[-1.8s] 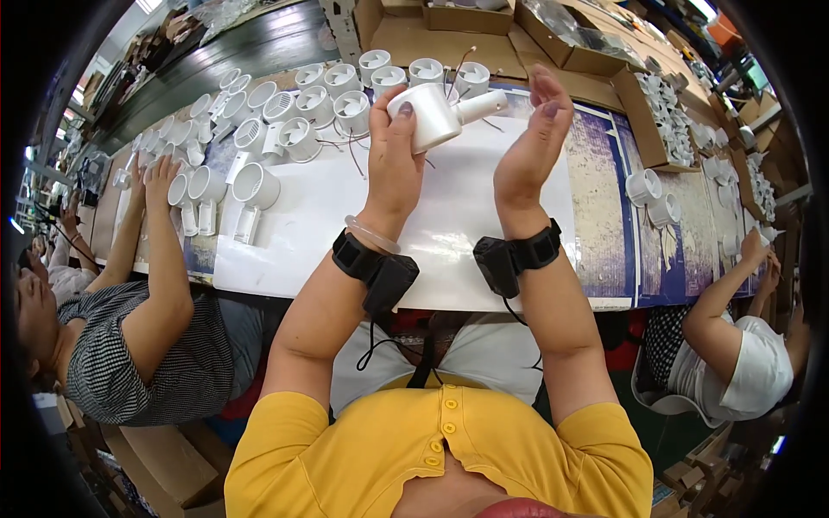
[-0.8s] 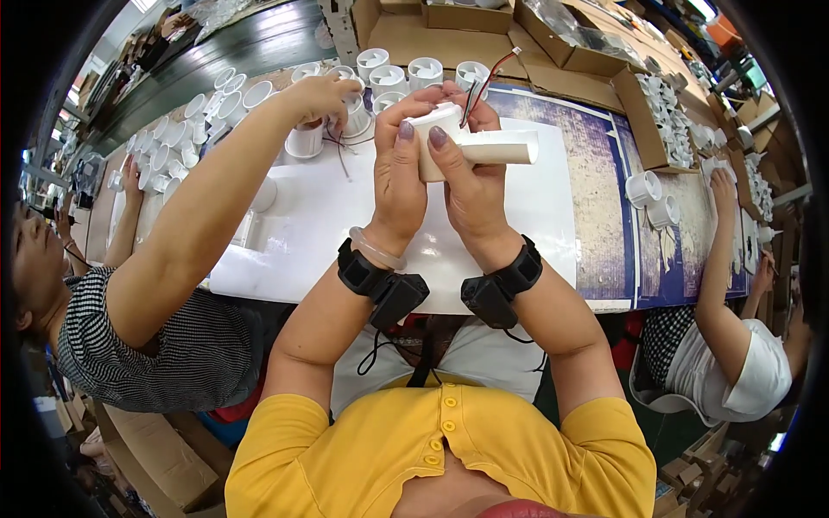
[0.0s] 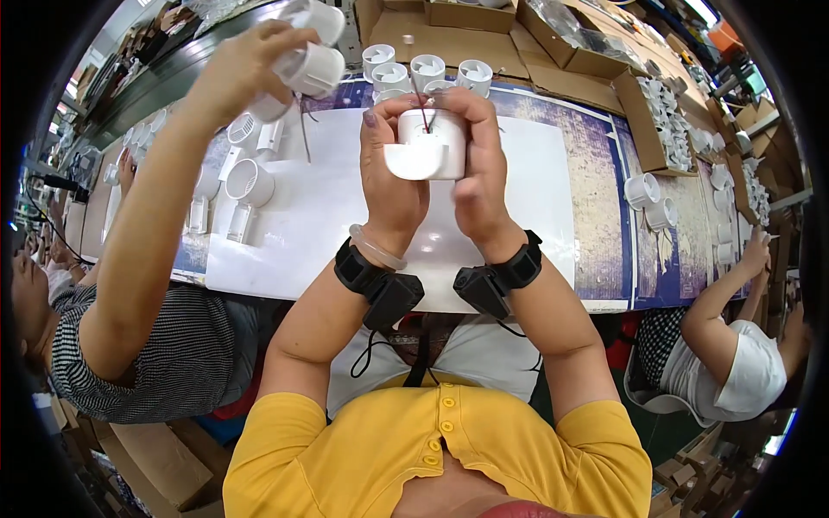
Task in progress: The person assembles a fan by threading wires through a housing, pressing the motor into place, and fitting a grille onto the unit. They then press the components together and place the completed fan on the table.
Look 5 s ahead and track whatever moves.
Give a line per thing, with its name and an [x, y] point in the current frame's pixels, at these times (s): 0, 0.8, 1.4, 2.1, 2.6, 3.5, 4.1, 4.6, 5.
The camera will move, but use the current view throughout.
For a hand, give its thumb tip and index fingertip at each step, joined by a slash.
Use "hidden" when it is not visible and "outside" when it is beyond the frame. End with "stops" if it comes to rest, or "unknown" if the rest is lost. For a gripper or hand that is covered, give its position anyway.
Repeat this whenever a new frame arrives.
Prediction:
white handheld fan with wires: [433, 142] [459, 134] [428, 141] [447, 139] [448, 144] [136, 205] hidden hidden hidden
white fan housing with grille and handle: [249, 183] [249, 183] [249, 183] [249, 183] [249, 183] [249, 183] [249, 183] [375, 176] [431, 109]
white fan motor unit: [440, 91] [440, 91] [440, 91] [440, 91] [440, 91] [440, 91] [440, 91] [438, 103] [399, 136]
left hand: [371, 118]/[410, 106] [454, 135]/[445, 99] [408, 122]/[417, 95] [457, 152]/[408, 62] [473, 176]/[416, 70] [152, 221]/[137, 223] [204, 208]/[163, 211] [354, 195]/[334, 164] [372, 137]/[381, 121]
right hand: [437, 173]/[442, 113] [516, 105]/[467, 94] [445, 127]/[441, 109] [465, 155]/[439, 91] [466, 149]/[451, 96] [464, 116]/[443, 96] [497, 89]/[491, 76] [447, 117]/[451, 88] [413, 148]/[403, 115]

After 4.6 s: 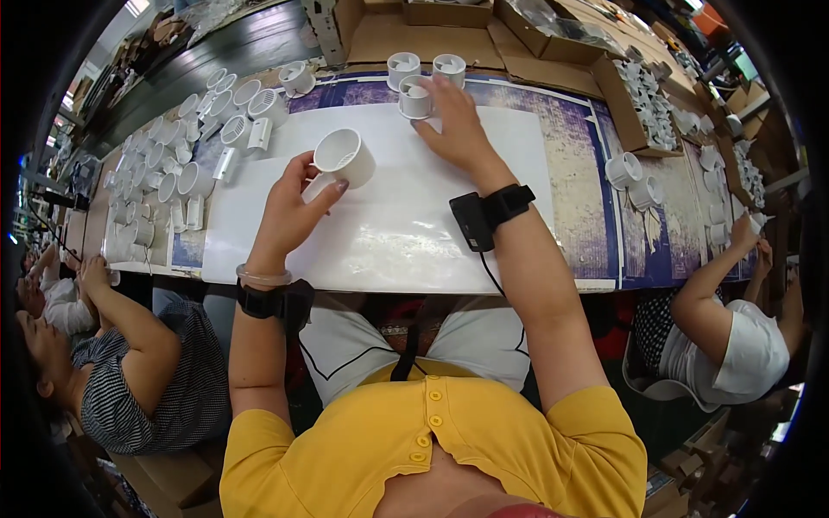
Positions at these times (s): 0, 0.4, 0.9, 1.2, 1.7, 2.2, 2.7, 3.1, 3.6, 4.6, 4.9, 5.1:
white fan housing with grille and handle: [343, 158] [367, 98] [428, 150] [430, 159] [333, 94] [363, 99] [352, 113] [354, 109] [361, 114] [356, 115] stops
white fan motor unit: [416, 97] [380, 130] [295, 121] stops
white fan motor unit: [623, 170] [623, 170] [623, 170] [566, 137] [396, 106] [326, 104] [326, 104] hidden hidden hidden hidden hidden
white fan motor unit: [646, 193] [646, 193] [646, 193] [590, 149] [431, 89] [432, 88] [433, 86] [435, 88] [430, 97] stops
left hand: [337, 185]/[319, 158] [351, 130]/[360, 116] [419, 179]/[419, 141] [425, 183]/[426, 145] [353, 122]/[337, 104] [379, 129]/[368, 95] [376, 137]/[358, 105] [367, 144]/[354, 105] [366, 143]/[347, 97] [344, 139]/[342, 94] [343, 134]/[334, 93] [341, 145]/[334, 93]
right hand: [424, 110]/[427, 82] [391, 139]/[382, 109] [620, 147]/[646, 146] [565, 147]/[585, 126] [435, 114]/[424, 86] [393, 131]/[388, 90] [439, 98]/[448, 74] [469, 105]/[466, 59] [449, 114]/[456, 65] [429, 117]/[445, 68] [421, 127]/[438, 73] [422, 123]/[445, 70]

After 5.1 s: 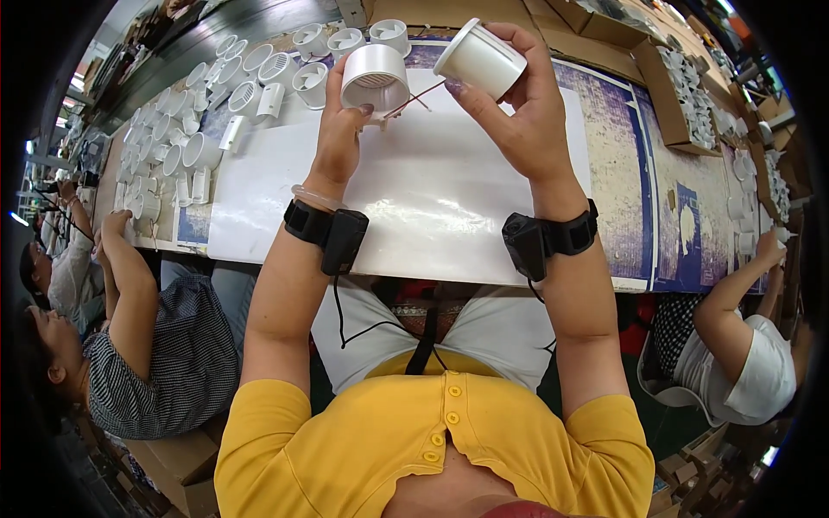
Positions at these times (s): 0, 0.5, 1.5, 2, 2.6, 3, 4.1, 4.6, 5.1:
white fan motor unit: [481, 61] [470, 65] [472, 65] [479, 62] [445, 71] [441, 79] [445, 135] [444, 147] [428, 130]
left hand: [363, 111]/[357, 56] [371, 114]/[354, 49] [380, 111]/[358, 46] [379, 110]/[353, 47] [376, 100]/[355, 52] [361, 80]/[351, 55] [402, 104]/[372, 69] [410, 102]/[362, 58] [400, 101]/[358, 70]
right hand: [459, 91]/[487, 33] [443, 95]/[482, 33] [442, 98]/[480, 34] [449, 92]/[486, 33] [432, 98]/[457, 41] [431, 108]/[443, 53] [446, 151]/[430, 89] [429, 109]/[411, 102] [425, 112]/[418, 100]

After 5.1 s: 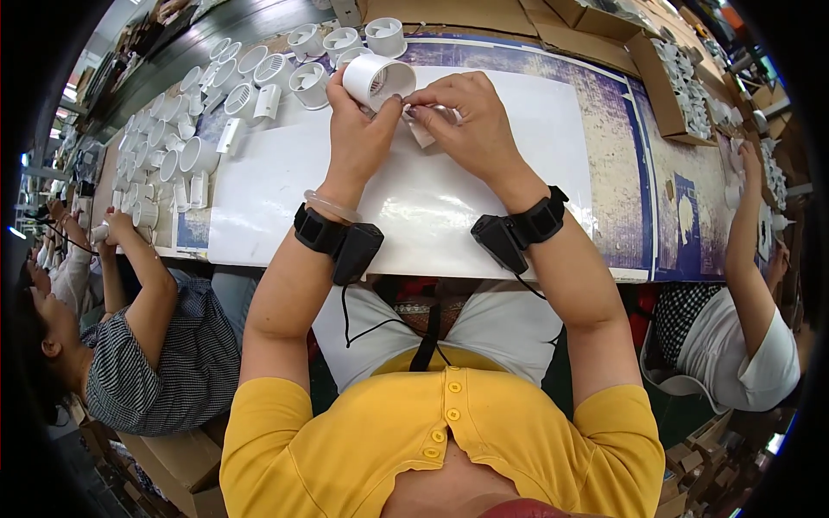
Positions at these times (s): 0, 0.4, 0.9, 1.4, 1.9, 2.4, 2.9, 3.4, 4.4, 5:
white fan housing with grille and handle: [380, 82] [408, 81] [405, 81] [411, 88] [412, 91] [418, 92] [418, 94] [423, 90] [418, 88] [415, 86]
white fan motor unit: [427, 127] [429, 133] [434, 133] [428, 144] [429, 149] [432, 149] [433, 149] [441, 141] stops
left hand: [398, 99]/[355, 69] [399, 110]/[381, 59] [400, 107]/[389, 67] [395, 111]/[397, 71] [390, 115]/[400, 72] [397, 116]/[403, 73] [400, 109]/[398, 75] [409, 114]/[405, 71] [405, 110]/[401, 68] [406, 111]/[398, 67]

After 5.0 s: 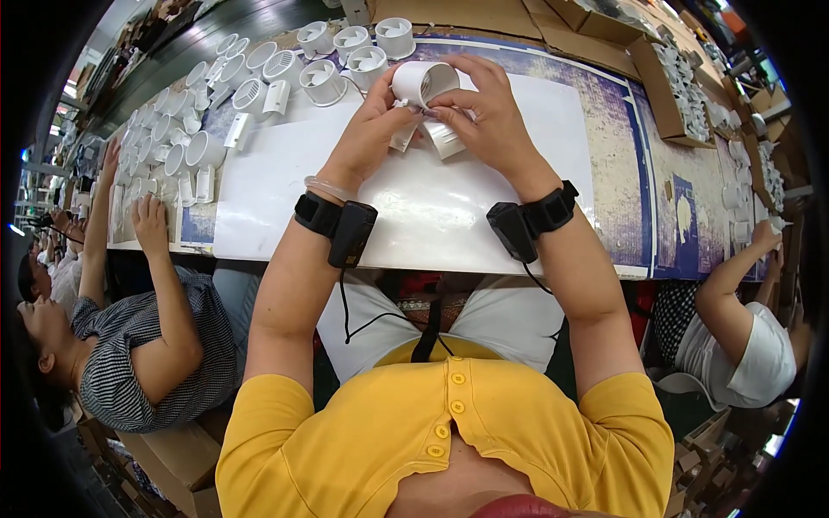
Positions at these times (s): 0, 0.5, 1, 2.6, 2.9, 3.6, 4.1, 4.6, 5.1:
white fan housing with grille and handle: [425, 85] [410, 70] [441, 96] [446, 104] [442, 107] [453, 108] [455, 105] [452, 104] [440, 101]
white fan motor unit: [447, 135] [439, 114] [458, 80] [450, 83] [445, 87] [456, 88] [456, 86] [454, 87] [439, 81]
left hand: [416, 109]/[408, 67] [401, 95]/[386, 55] [424, 116]/[419, 84] [429, 125]/[420, 121] [432, 129]/[418, 127] [437, 133]/[428, 129] [433, 121]/[431, 117] [431, 133]/[429, 130] [403, 80]/[416, 76]
right hand: [436, 113]/[435, 103] [446, 100]/[449, 84] [458, 110]/[445, 59] [442, 98]/[430, 67] [436, 99]/[422, 73] [451, 98]/[437, 68] [454, 97]/[439, 65] [456, 107]/[437, 73] [458, 92]/[431, 68]

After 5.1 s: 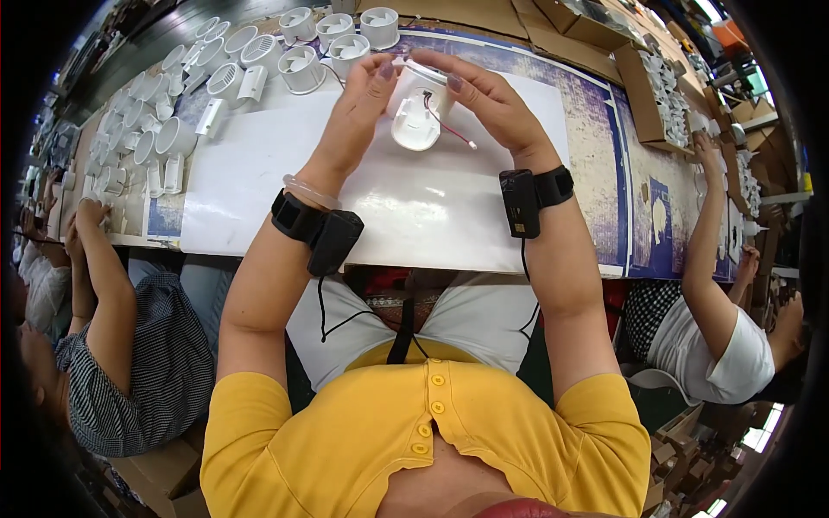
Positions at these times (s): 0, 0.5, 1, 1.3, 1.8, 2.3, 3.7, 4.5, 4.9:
white fan housing with grille and handle: [424, 93] [428, 102] [420, 100] [422, 101] [422, 102] [391, 94] [437, 110] [441, 98] [441, 97]
white fan motor unit: [425, 73] [424, 84] hidden hidden hidden [380, 91] [422, 108] [425, 95] [434, 86]
left hand: [388, 70]/[400, 66] [402, 76]/[427, 79] [405, 73]/[426, 84] [406, 76]/[426, 85] [406, 82]/[420, 81] [406, 87]/[390, 60] [443, 140]/[441, 78] [449, 135]/[452, 74] [446, 139]/[455, 88]
right hand: [444, 84]/[418, 59] [429, 74]/[398, 67] [424, 69]/[400, 65] [424, 71]/[398, 69] [421, 72]/[398, 71] [416, 115]/[428, 122] [450, 87]/[457, 113] [466, 55]/[469, 80] [464, 59]/[461, 82]

